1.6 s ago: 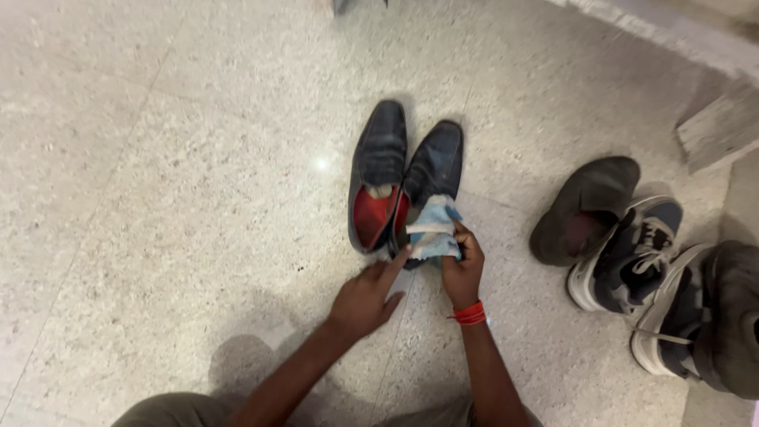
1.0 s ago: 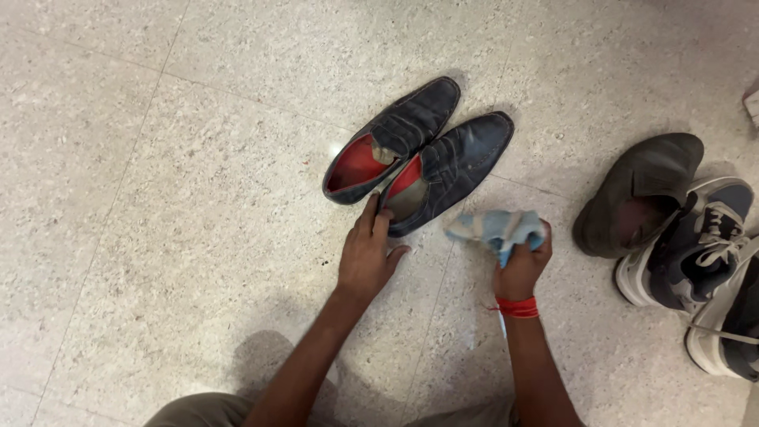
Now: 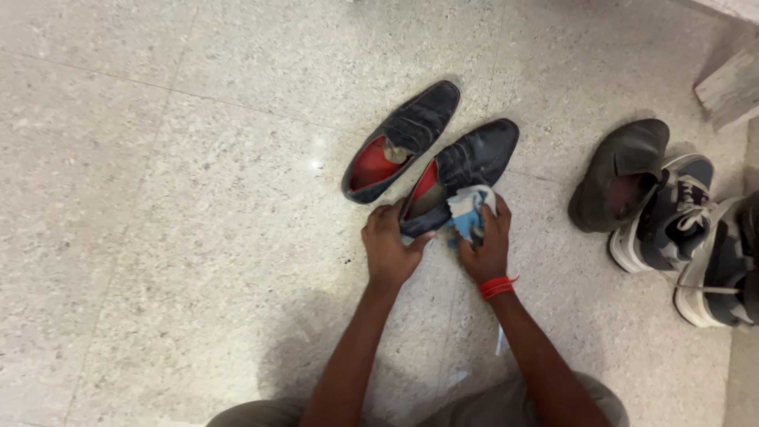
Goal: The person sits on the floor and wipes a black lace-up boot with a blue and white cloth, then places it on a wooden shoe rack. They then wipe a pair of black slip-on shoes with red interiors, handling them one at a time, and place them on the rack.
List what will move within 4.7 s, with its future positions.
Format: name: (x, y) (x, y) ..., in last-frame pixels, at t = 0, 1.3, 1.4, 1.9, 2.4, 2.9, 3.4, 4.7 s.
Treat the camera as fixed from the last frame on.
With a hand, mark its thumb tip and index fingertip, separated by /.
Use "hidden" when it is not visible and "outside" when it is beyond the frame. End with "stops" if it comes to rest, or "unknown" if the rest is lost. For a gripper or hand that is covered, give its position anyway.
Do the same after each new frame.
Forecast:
blue and white cloth: (471, 211) (470, 201) (456, 204) (436, 233) (436, 245) (450, 230) (429, 247) (451, 230)
left hand: (434, 235)/(401, 199) (432, 225)/(397, 199) (437, 233)/(396, 200) (428, 240)/(406, 200) (435, 245)/(404, 209) (426, 246)/(403, 208) (412, 247)/(408, 204) (431, 252)/(422, 235)
right hand: (464, 230)/(481, 203) (467, 219)/(473, 197) (450, 229)/(454, 208) (440, 246)/(442, 238) (444, 253)/(442, 244) (450, 244)/(448, 235) (438, 266)/(431, 255) (450, 242)/(455, 226)

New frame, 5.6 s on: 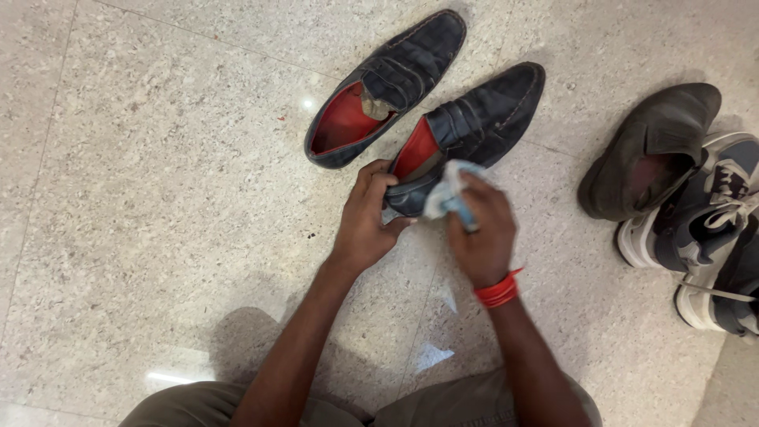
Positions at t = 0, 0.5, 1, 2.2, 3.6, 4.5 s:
blue and white cloth: (452, 193) (430, 198) (466, 185) (417, 209) (428, 193) (490, 237)
black slip-on shoe with red interior: (465, 138) (452, 128) (465, 144) (459, 155) (468, 153) (452, 149)
left hand: (414, 220)/(396, 180) (409, 208)/(383, 154) (400, 219)/(390, 190) (393, 201)/(395, 195) (400, 207)/(403, 187) (447, 198)/(416, 162)
right hand: (453, 206)/(456, 188) (432, 221)/(432, 209) (468, 198)/(473, 178) (424, 227)/(420, 203) (424, 229)/(423, 208) (495, 235)/(504, 215)

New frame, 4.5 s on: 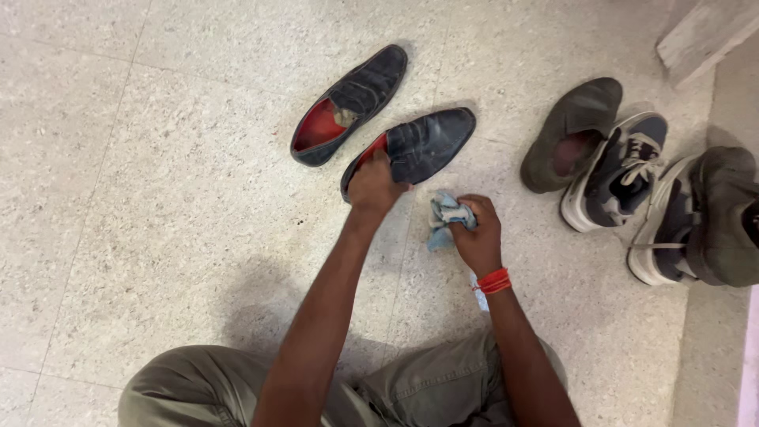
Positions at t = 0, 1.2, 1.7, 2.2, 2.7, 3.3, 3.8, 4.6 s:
blue and white cloth: (448, 218) (388, 156) (406, 162) (406, 168) (415, 167) (432, 158) (398, 186) (434, 157)
black slip-on shoe with red interior: (409, 151) (375, 152) (376, 154) (385, 172) (388, 185) (389, 180) (387, 172) (384, 177)
left hand: (410, 191)/(383, 165) (387, 218)/(379, 171) (382, 223)/(379, 184) (382, 238)/(389, 203) (377, 243)/(388, 203) (375, 237)/(389, 197) (363, 229)/(378, 199) (358, 230)/(379, 198)
right hand: (452, 216)/(457, 198) (390, 189)/(389, 176) (405, 185)/(411, 173) (403, 189)/(407, 178) (412, 187)/(414, 173) (430, 173)/(441, 159) (401, 209)/(403, 196) (432, 175)/(437, 162)

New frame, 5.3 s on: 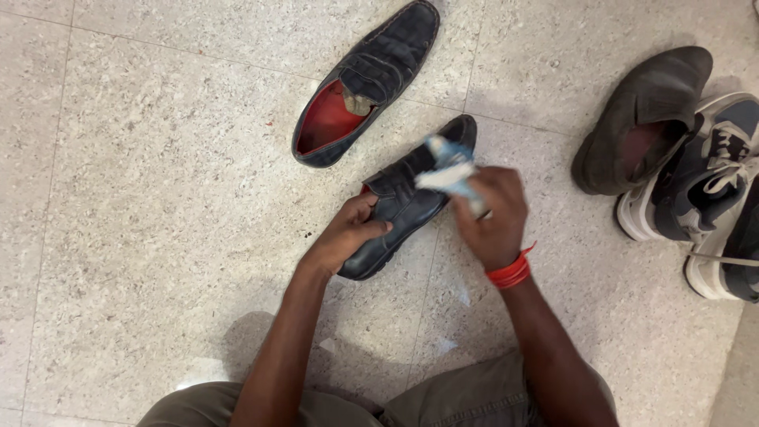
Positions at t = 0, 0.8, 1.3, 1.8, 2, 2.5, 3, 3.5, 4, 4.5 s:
blue and white cloth: (451, 173) (431, 184) (459, 171) (406, 206) (407, 217) (451, 172) (439, 189) (429, 205) (491, 168) (406, 233)
black slip-on shoe with red interior: (406, 198) (409, 194) (405, 181) stops
left hand: (392, 228)/(399, 208) (410, 241)/(413, 209) (399, 236)/(404, 203) (401, 238)/(410, 214) (391, 237)/(399, 220) (400, 236)/(401, 190) (398, 236)/(399, 194) (396, 240)/(398, 197) (397, 239)/(400, 195) (395, 241)/(395, 216)
right hand: (451, 191)/(465, 178) (426, 208)/(435, 194) (454, 190)/(468, 165) (419, 227)/(421, 205) (428, 239)/(415, 216) (440, 197)/(447, 176) (438, 204)/(451, 180) (415, 229)/(433, 223) (473, 169)/(489, 156) (402, 244)/(406, 226)

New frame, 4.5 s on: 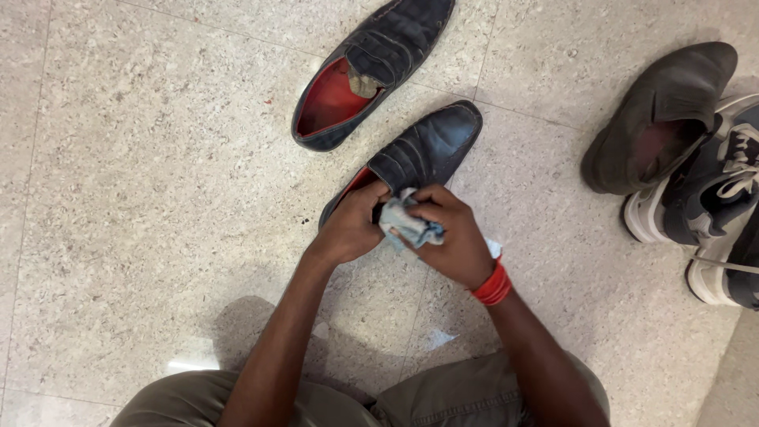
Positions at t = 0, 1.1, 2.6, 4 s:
blue and white cloth: (408, 222) (419, 208) (416, 191) (483, 155)
right hand: (403, 233)/(408, 215) (411, 216)/(424, 201) (438, 212)/(436, 188) (471, 165)/(490, 140)

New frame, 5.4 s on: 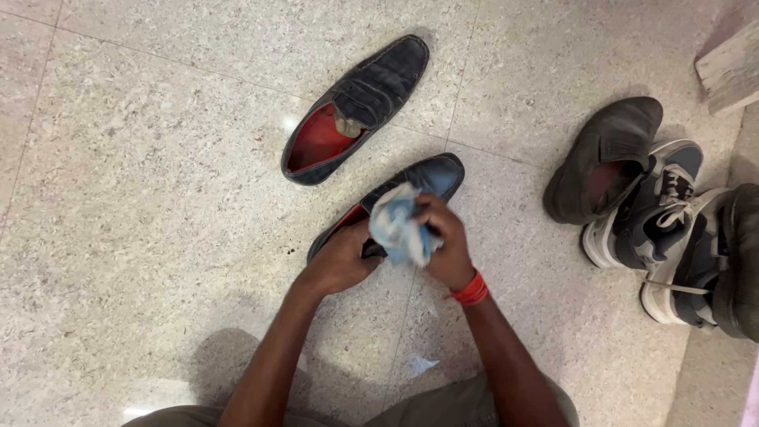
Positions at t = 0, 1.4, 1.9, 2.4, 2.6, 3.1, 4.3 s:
blue and white cloth: (402, 225) (393, 222) (443, 218) (499, 201) (481, 246) (537, 288) (403, 255)
black slip-on shoe with red interior: (385, 206) (417, 215) (428, 187) (427, 206) (422, 210) (409, 269) (389, 225)
left hand: (387, 266)/(391, 236) (352, 221)/(389, 213) (363, 246)/(410, 207) (359, 248)/(415, 219) (363, 241)/(398, 204) (305, 279)/(393, 246) (264, 225)/(370, 212)
right hand: (400, 237)/(412, 223) (401, 245)/(406, 232) (437, 226)/(449, 218) (484, 214)/(494, 204) (466, 253)/(478, 236) (509, 302)/(540, 297) (421, 269)/(421, 258)

